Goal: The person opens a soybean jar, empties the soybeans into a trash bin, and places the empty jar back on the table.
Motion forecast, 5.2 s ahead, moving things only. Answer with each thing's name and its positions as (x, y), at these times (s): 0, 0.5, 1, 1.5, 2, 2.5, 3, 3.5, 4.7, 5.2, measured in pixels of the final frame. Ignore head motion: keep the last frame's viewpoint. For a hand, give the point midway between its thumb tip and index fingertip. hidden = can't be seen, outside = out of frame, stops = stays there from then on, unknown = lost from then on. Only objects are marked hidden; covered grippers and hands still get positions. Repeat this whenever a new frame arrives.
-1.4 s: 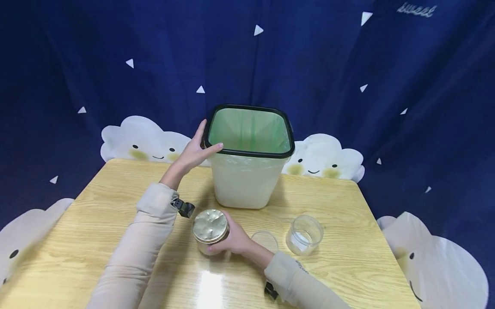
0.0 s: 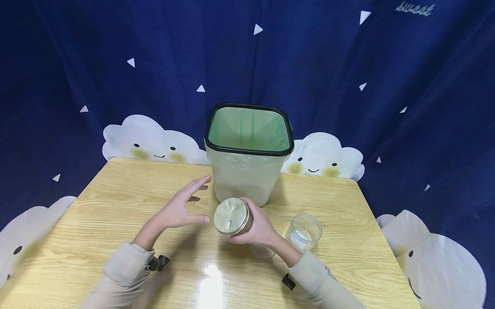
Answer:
round metal jar lid: (231, 215) (230, 219) (227, 223) (226, 224) (225, 223) (226, 223) (226, 222) (224, 217) (228, 228) (226, 229)
left hand: (213, 196) (228, 214) (234, 221) (233, 222) (231, 223) (233, 222) (235, 220) (233, 215) (234, 229) (231, 230)
right hand: (236, 219) (235, 222) (235, 224) (233, 226) (232, 226) (234, 226) (232, 226) (232, 223) (234, 228) (233, 229)

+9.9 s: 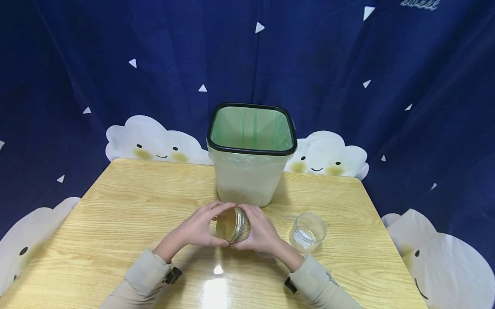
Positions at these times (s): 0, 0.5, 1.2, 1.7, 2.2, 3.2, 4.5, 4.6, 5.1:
round metal jar lid: (228, 224) (229, 224) (228, 224) (228, 225) (229, 226) (213, 219) (190, 233) stops
left hand: (234, 224) (234, 221) (236, 224) (235, 225) (235, 227) (220, 217) (194, 232) (193, 233) (192, 220)
right hand: (237, 226) (237, 226) (237, 226) (238, 226) (237, 227) (243, 226) (251, 226) stops

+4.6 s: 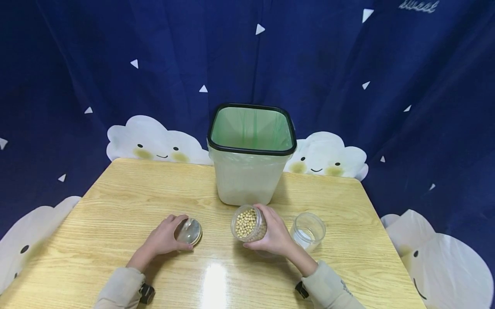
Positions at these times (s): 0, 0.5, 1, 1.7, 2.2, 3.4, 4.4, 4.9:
clear plastic jar: (249, 224) (250, 224) (251, 223) (253, 222) (252, 221) (262, 201) (288, 159) (299, 128)
left hand: (193, 232) (192, 219) (195, 191) (201, 149) (208, 126) (222, 134) unknown
right hand: (251, 225) (252, 225) (253, 224) (254, 224) (254, 223) (263, 202) (288, 154) (298, 123)

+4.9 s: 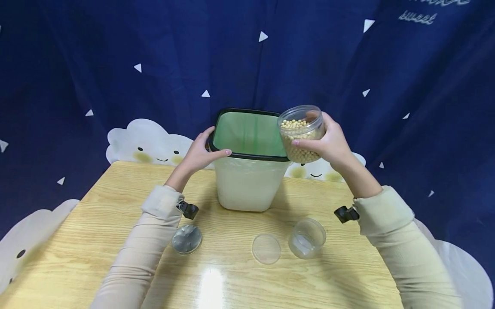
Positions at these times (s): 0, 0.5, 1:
clear plastic jar: (302, 134) (296, 118) (291, 107)
right hand: (301, 128) (296, 112) (290, 104)

